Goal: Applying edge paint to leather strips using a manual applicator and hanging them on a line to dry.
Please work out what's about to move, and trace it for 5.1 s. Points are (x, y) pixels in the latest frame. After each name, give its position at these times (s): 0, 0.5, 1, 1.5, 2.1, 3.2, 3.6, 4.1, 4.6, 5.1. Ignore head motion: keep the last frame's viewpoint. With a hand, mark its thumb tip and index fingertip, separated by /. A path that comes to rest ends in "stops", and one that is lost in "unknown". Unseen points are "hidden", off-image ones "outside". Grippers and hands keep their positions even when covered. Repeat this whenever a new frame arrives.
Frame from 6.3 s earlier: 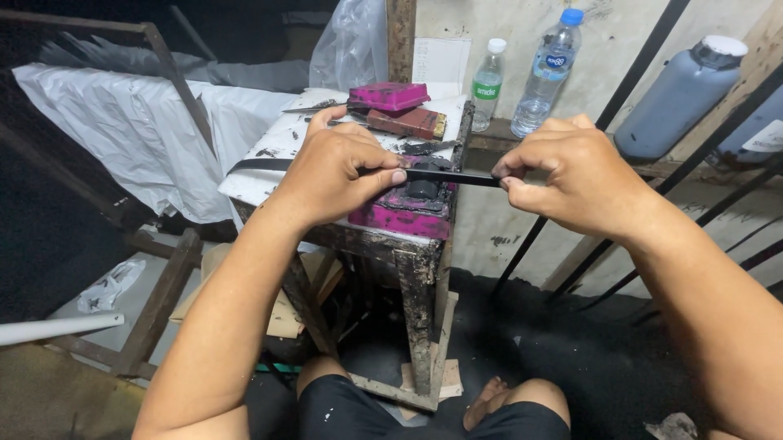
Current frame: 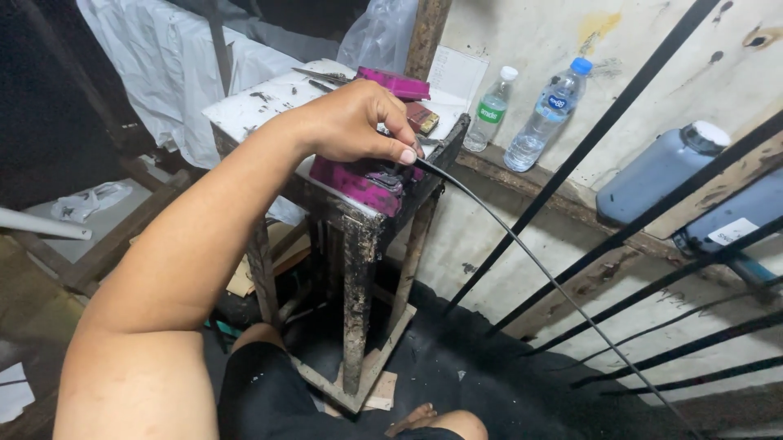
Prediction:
black leather strip: (565, 297) (591, 398) outside outside outside hidden hidden hidden hidden hidden
left hand: (412, 163)/(417, 157) (430, 190)/(439, 180) (506, 215)/(509, 210) outside unknown

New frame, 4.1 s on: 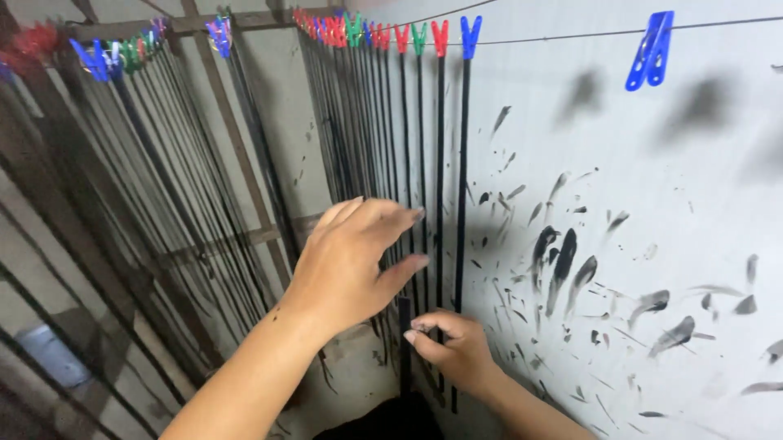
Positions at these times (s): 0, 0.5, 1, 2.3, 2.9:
black leather strip: (405, 373) (460, 329) (488, 298) (574, 267) (560, 265)
blue plastic clothespin: (651, 51) (651, 51) (641, 17) (631, 36) (626, 18)
left hand: (422, 260)/(421, 215) (619, 123)/(644, 26) (637, 45)/outside (643, 11)/outside (575, 5)/outside
right hand: (411, 332)/(415, 333) (475, 275)/(478, 273) (511, 228)/(516, 224) (617, 141)/(626, 142) (607, 131)/(625, 92)

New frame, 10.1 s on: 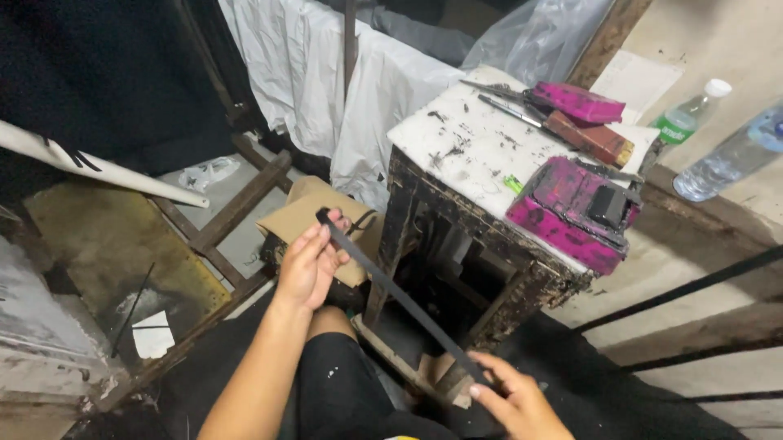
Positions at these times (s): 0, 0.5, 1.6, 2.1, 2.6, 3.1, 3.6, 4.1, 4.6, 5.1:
black leather strip: (355, 251) (387, 231) (378, 220) (399, 207) (397, 159) (448, 186) (565, 162) (455, 104) (519, 128) (534, 145)
left hand: (329, 231)/(337, 213) (351, 197)/(354, 190) (293, 167)/(299, 160) (282, 146)/(293, 151) (283, 120)/(291, 130) (445, 130)/(440, 107) (542, 155)/(554, 158) (425, 101)/(434, 89) (501, 125)/(505, 114) (518, 134)/(519, 128)
right hand: (473, 391)/(470, 358) (546, 393)/(533, 365) (641, 396)/(649, 371) (698, 313)/(687, 305) (689, 255)/(687, 223) (648, 157)/(652, 139) (628, 156)/(630, 121) (611, 123)/(610, 109) (588, 149)/(588, 138) (594, 183)/(592, 170)

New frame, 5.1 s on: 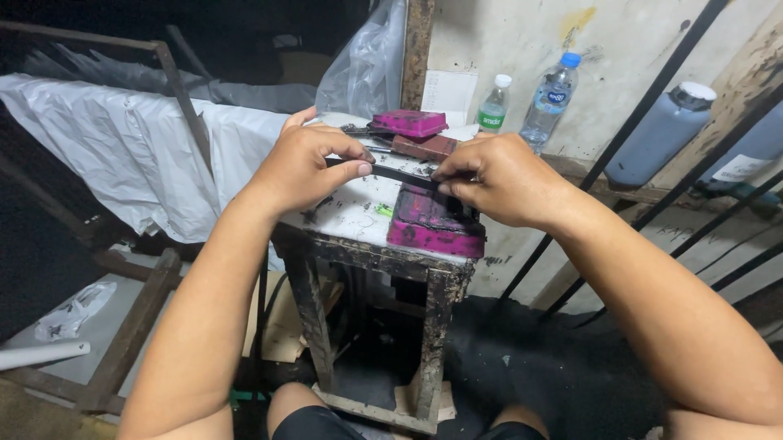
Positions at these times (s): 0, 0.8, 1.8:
black leather strip: (385, 172) (410, 186) (456, 195)
left hand: (369, 168)/(368, 163) (390, 184)/(391, 178) (439, 199)/(440, 191)
right hand: (443, 187)/(438, 176) (467, 195)/(462, 188) (528, 203)/(524, 201)

